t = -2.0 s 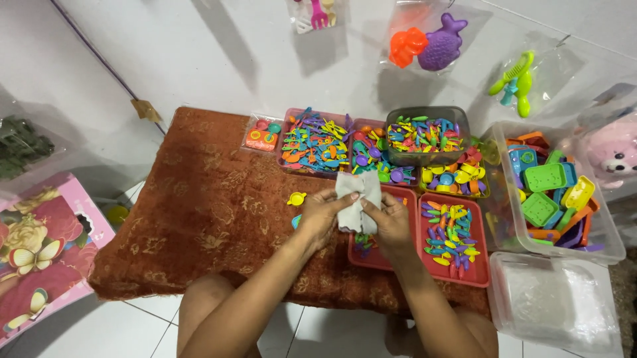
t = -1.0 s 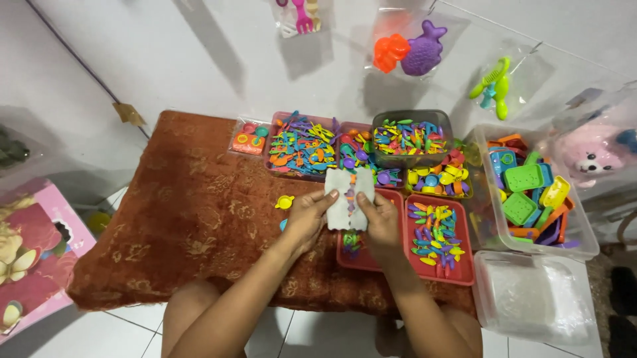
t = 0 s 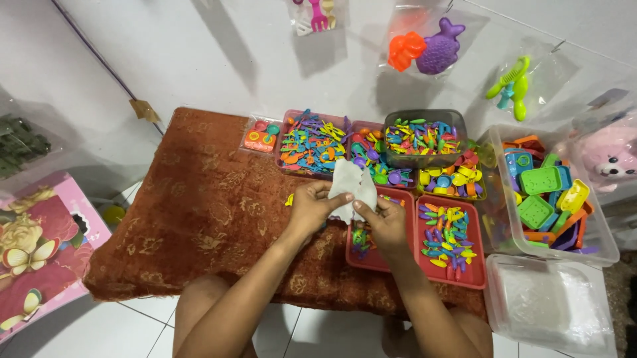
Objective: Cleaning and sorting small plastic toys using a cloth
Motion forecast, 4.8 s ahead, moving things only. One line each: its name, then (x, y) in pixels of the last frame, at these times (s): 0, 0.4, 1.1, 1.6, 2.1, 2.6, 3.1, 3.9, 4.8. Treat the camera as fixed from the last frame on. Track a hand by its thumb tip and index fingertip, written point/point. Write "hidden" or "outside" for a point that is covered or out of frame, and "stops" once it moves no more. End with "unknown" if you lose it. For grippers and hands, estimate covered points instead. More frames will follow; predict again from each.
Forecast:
purple and white cloth: (351, 191) (351, 194) (347, 190) (349, 197) (350, 201) (350, 208) (349, 222) (350, 222) (348, 217)
bunch of orange toy utensils: (358, 189) (358, 187) hidden hidden hidden hidden hidden (356, 232) (361, 224)
right hand: (357, 203)/(361, 206) (361, 199)/(361, 207) (370, 191)/(358, 208) (372, 194)/(363, 194) (357, 200)/(358, 201) (366, 197)/(363, 196) (360, 201)/(361, 200) (364, 198)/(365, 200) (362, 198)/(364, 192)

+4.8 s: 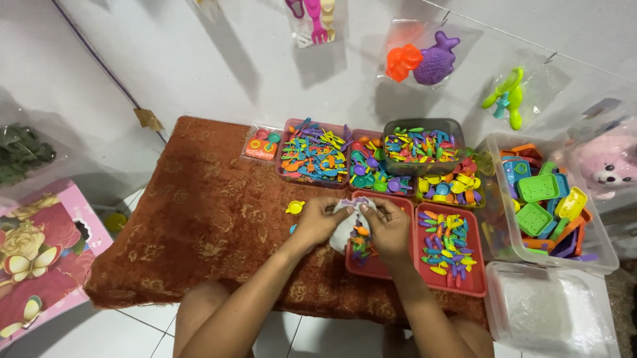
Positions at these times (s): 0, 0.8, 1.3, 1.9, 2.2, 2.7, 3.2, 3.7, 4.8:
purple and white cloth: (348, 225) (350, 218) (355, 207) (353, 213) (352, 214) (352, 209) stops
bunch of orange toy utensils: (361, 232) (355, 230) (359, 217) (354, 195) (353, 193) (351, 190) (363, 192) (361, 184) (350, 186)
left hand: (351, 213)/(350, 206) (348, 209)/(347, 199) (347, 206)/(344, 197) (351, 209)/(352, 207) (350, 207)/(348, 206) (347, 202)/(346, 196) (348, 209)/(346, 201) (347, 203)/(345, 199) (342, 196)/(343, 195)

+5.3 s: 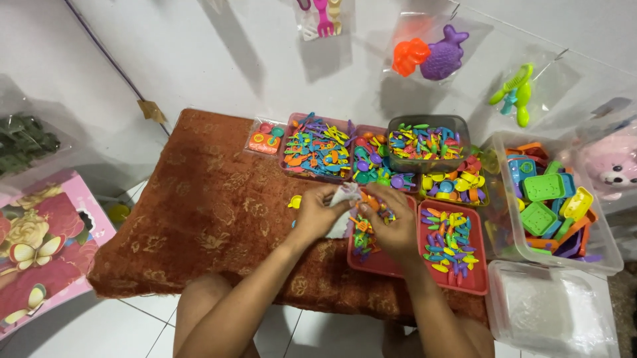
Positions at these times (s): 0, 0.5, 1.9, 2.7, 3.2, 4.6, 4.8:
purple and white cloth: (342, 207) (291, 174) (327, 192) (347, 209) (346, 214) stops
bunch of orange toy utensils: (366, 204) (349, 208) (326, 247) hidden hidden hidden hidden
small purple toy pieces: hidden hidden hidden (429, 214) (356, 223) hidden hidden
left hand: (353, 205)/(350, 193) (271, 159)/(279, 161) (315, 195)/(325, 180) (349, 208)/(354, 198) (343, 196)/(357, 203) (344, 194)/(360, 201) (346, 190)/(363, 196)
right hand: (365, 204)/(370, 190) (362, 207)/(364, 204) (451, 241)/(452, 238) (428, 227)/(432, 221) (357, 226)/(356, 216) (358, 223)/(353, 228) (367, 216)/(360, 220)

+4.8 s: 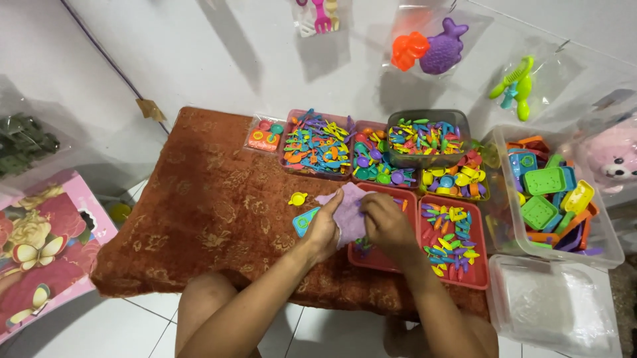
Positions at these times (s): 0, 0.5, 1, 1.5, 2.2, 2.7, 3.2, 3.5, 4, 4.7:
right hand: (366, 212)/(358, 217) (362, 218)/(353, 218) (363, 217)/(356, 220) (366, 207)/(360, 208) (364, 212)/(357, 213) (359, 213)/(352, 216) (358, 211)/(351, 210) (357, 210)/(350, 207) (362, 208)/(355, 206) (363, 207)/(356, 207)

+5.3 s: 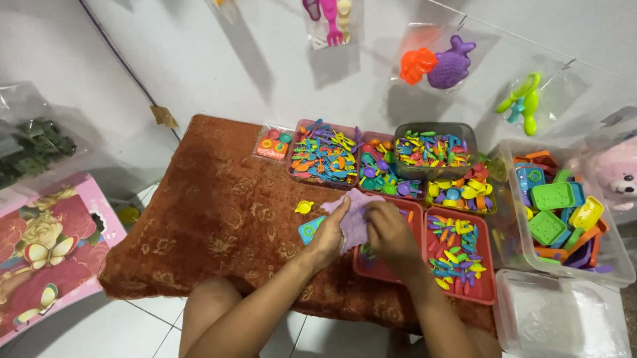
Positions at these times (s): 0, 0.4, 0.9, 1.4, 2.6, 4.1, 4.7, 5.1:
small purple toy pieces: hidden hidden hidden hidden hidden (354, 205) (360, 216) (361, 213)
left hand: (349, 194)/(366, 198) (352, 192)/(370, 195) (350, 195)/(363, 197) (351, 194)/(366, 196) (347, 195)/(361, 196) (341, 197)/(352, 200) (356, 208)/(357, 204) (356, 206)/(360, 204)
right hand: (369, 218)/(363, 221) (370, 215)/(366, 218) (360, 222)/(354, 225) (369, 217)/(362, 217) (366, 222)/(360, 224) (386, 204)/(389, 206) (367, 214)/(366, 214) (375, 211)/(372, 208)

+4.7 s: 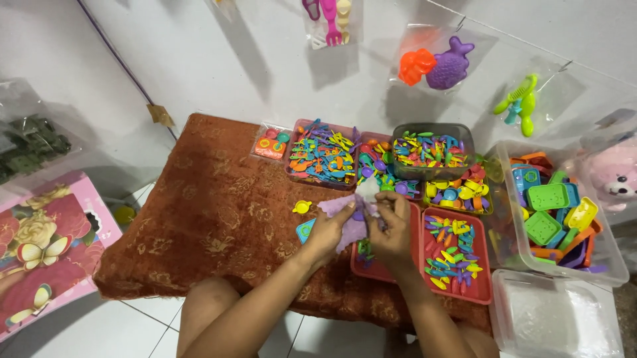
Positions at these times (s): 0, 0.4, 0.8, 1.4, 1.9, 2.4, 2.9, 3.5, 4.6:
left hand: (354, 206)/(355, 202) (354, 204)/(358, 202) (356, 209)/(354, 205) (362, 218)/(354, 203) (363, 217)/(354, 203) (365, 215)/(360, 200) (356, 204)/(353, 200) (349, 203)/(351, 201) (358, 209)/(353, 200)
right hand: (365, 212)/(364, 212) (373, 209)/(370, 206) (368, 215)/(366, 207) (373, 210)/(363, 205) (371, 209)/(362, 209) (378, 203)/(370, 211) (367, 209)/(367, 220) (362, 225)/(356, 212) (375, 208)/(366, 206)

